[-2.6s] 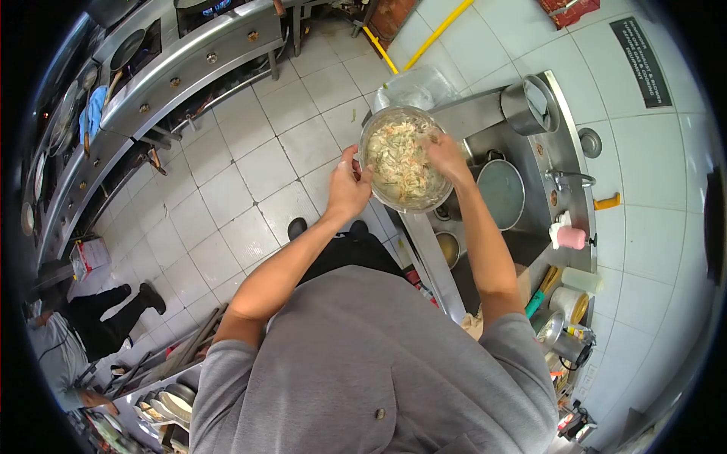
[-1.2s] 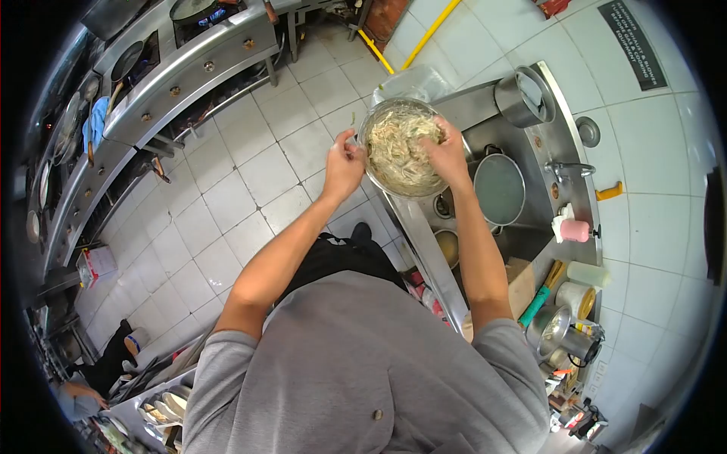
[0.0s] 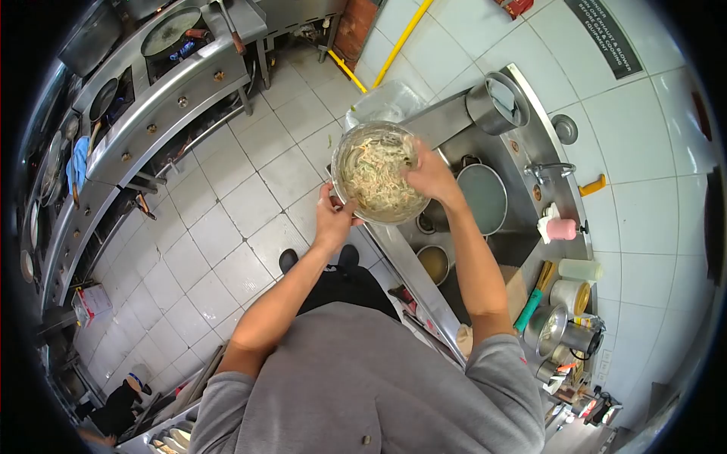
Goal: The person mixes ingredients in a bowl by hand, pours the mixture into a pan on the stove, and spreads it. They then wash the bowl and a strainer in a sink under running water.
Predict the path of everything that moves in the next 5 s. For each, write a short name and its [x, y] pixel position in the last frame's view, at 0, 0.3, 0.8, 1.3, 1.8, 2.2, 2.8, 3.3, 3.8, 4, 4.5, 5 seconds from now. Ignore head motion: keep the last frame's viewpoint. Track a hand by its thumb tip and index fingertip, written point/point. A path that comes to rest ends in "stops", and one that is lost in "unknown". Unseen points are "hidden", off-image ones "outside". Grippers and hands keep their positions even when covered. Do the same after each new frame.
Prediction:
steel mixing bowl: [382, 173] [385, 171] [381, 176] [395, 190] [382, 176] [382, 175] [383, 179] [383, 178] [385, 180] [387, 174] [402, 186] [391, 175]
shredded vegetable batter mixture: [378, 175] [372, 171] [368, 186] [372, 188] [388, 167] [382, 173] [376, 177] [380, 177] [378, 177] [377, 180] [381, 176] [400, 158]
left hand: [354, 201]/[338, 182] [353, 195]/[340, 174] [345, 191]/[340, 174] [361, 201]/[359, 194] [340, 177]/[332, 177] [357, 205]/[347, 205] [349, 201]/[341, 202] [347, 195]/[339, 198] [359, 208]/[353, 200] [358, 198]/[354, 192] [366, 198]/[361, 191] [355, 184]/[349, 181]
right hand: [401, 172]/[406, 138] [367, 164]/[378, 149] [349, 166]/[351, 167] [375, 165]/[362, 164] [399, 163]/[406, 131] [392, 165]/[402, 124] [376, 162]/[385, 145] [401, 151]/[404, 133] [384, 164]/[389, 152] [363, 176]/[363, 162] [386, 165]/[375, 161] [411, 154]/[418, 118]

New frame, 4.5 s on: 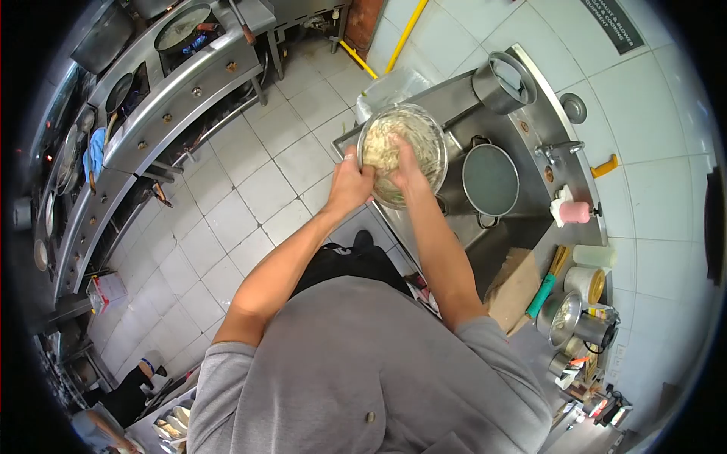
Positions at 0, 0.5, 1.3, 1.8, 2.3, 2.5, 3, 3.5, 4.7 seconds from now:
steel mixing bowl: [403, 154] [393, 146] [387, 144] [393, 144] [373, 136] [354, 133] [262, 132] [173, 151] [100, 172]
shredded vegetable batter mixture: [385, 149] [399, 127] [381, 141] [374, 148] [372, 138] [354, 133] [270, 144] [156, 163] [117, 184]
left hand: [368, 167]/[363, 161] [358, 154]/[352, 152] [358, 162]/[345, 160] [365, 166]/[360, 159] [345, 158]/[342, 156] [328, 157]/[326, 155] [243, 167]/[243, 160] [168, 186]/[167, 180] [103, 200]/[102, 198]
right hand: [389, 137]/[379, 135] [410, 122]/[416, 89] [398, 123]/[396, 88] [368, 157]/[367, 128] [382, 117]/[373, 104] [371, 114]/[356, 96] [275, 130]/[259, 115] [148, 124]/[140, 122] [106, 173]/[113, 177]

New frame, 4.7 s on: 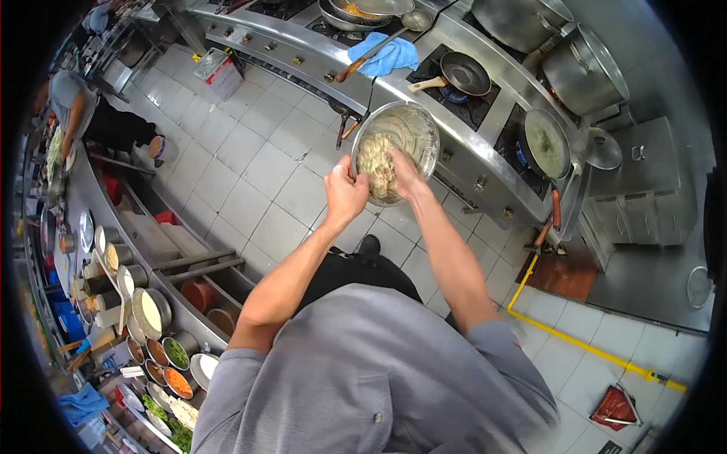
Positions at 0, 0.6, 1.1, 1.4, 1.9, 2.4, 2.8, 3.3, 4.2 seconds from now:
steel mixing bowl: [395, 152] [375, 129] [357, 119] [367, 133] [371, 132] [363, 129] [368, 145] [391, 134] [407, 117]
shredded vegetable batter mixture: [377, 165] [356, 117] [347, 134] [341, 127] [361, 131] [350, 142] [350, 125] [376, 133] [395, 132]
left hand: [358, 172]/[360, 166] [343, 150]/[344, 142] [323, 144]/[326, 138] [331, 151]/[334, 144] [337, 152]/[339, 146] [328, 152]/[330, 146] [334, 159]/[339, 152] [356, 152]/[359, 144] [371, 133]/[372, 125]
right hand: [388, 144]/[381, 145] [395, 116]/[396, 107] [371, 117]/[377, 111] [351, 112]/[355, 109] [394, 119]/[399, 115] [373, 132]/[376, 127] [370, 122]/[375, 109] [395, 137]/[400, 110] [389, 137]/[384, 121]

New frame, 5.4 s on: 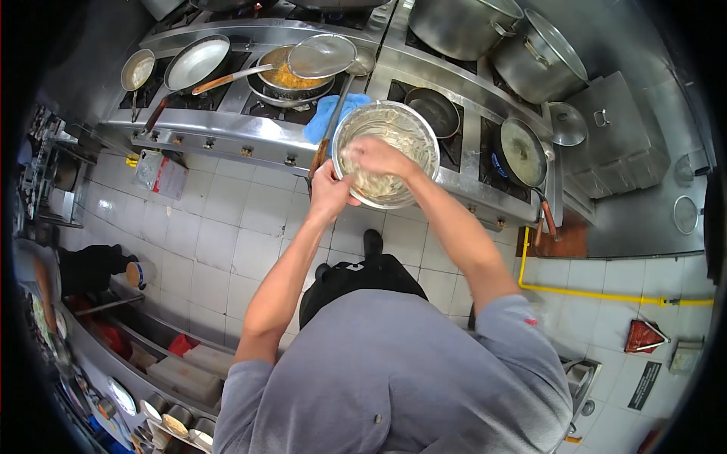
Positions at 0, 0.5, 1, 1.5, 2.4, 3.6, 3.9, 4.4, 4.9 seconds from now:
steel mixing bowl: [385, 154] [419, 102] [460, 78] [468, 81] [453, 72] [464, 68] [448, 69] [426, 68] [427, 62]
shredded vegetable batter mixture: [376, 175] [412, 108] [455, 86] [451, 106] [459, 109] [458, 106] [439, 114] [438, 115] [452, 108]
left hand: [352, 179]/[352, 167] [387, 115]/[386, 112] [434, 85]/[438, 75] [441, 90]/[446, 82] [427, 79]/[426, 73] [436, 78]/[438, 67] [421, 80]/[419, 67] [410, 88]/[407, 83] [410, 86]/[409, 82]
right hand: [350, 159]/[349, 156] [394, 122]/[394, 102] [434, 99]/[431, 83] [449, 105]/[438, 90] [446, 74]/[446, 65] [435, 93]/[433, 85] [447, 104]/[445, 98] [447, 102]/[445, 100] [430, 107]/[421, 98]

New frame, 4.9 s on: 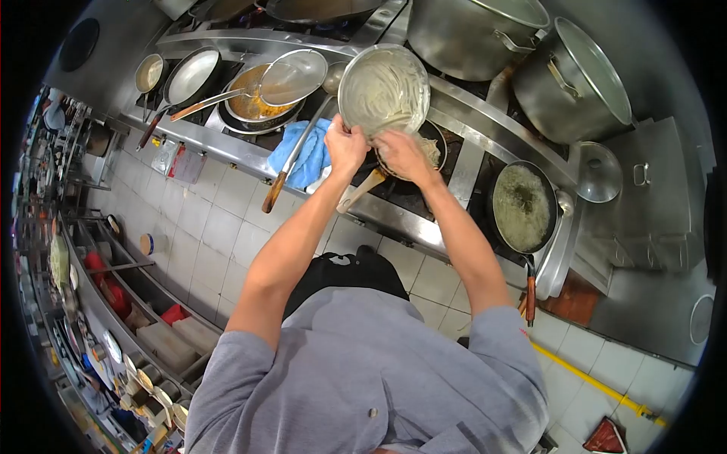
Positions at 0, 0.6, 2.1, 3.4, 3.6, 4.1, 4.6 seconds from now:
steel mixing bowl: [384, 93] [271, 125] [164, 218] [167, 213] [165, 208] [143, 193] [135, 142]
shredded vegetable batter mixture: [420, 151] [403, 147] [405, 147] [404, 146] stops
left hand: [355, 126]/[357, 120] [256, 170]/[254, 164] [169, 259]/[164, 252] [170, 254]/[166, 247] [169, 249]/[164, 242] [144, 235]/[141, 228] [127, 183]/[126, 174]
right hand: [387, 149]/[377, 138] [412, 156]/[406, 151] [432, 151]/[426, 143] [418, 171]/[405, 167] [414, 163]/[402, 154] [429, 143]/[423, 131] [413, 166]/[409, 160]

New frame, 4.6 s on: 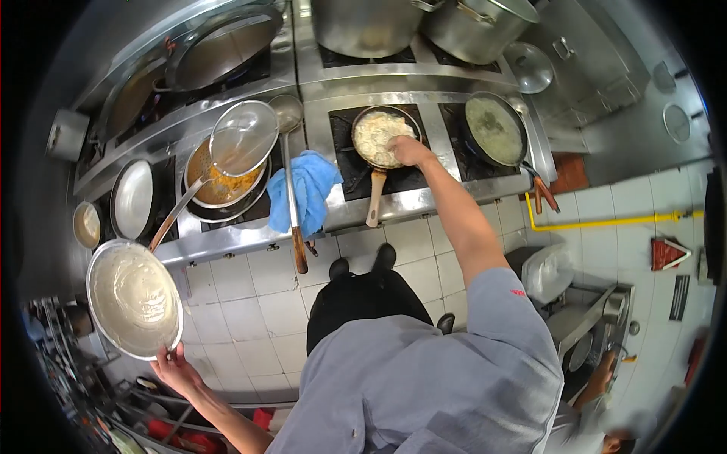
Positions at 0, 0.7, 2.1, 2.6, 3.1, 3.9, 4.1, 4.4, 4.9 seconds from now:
steel mixing bowl: [135, 300] [511, 239] [610, 305] [596, 340] [576, 352] stops
shredded vegetable batter mixture: [381, 136] [459, 173] hidden hidden hidden hidden hidden hidden hidden
left hand: [159, 345]/[150, 338] [495, 257]/[492, 247] [615, 296]/[613, 294] [605, 333]/[606, 329] [594, 339]/[595, 337] [599, 351]/[593, 357] [589, 358]/[585, 360] [597, 359]/[593, 361] [596, 358]/[593, 359]
right hand: [398, 151]/[391, 148] [543, 285]/[542, 285] [591, 329]/[591, 329] [593, 346]/[593, 345] [578, 348]/[580, 356] [593, 354]/[593, 351] [596, 359]/[597, 354] [608, 356]/[604, 358] [598, 359]/[599, 354]

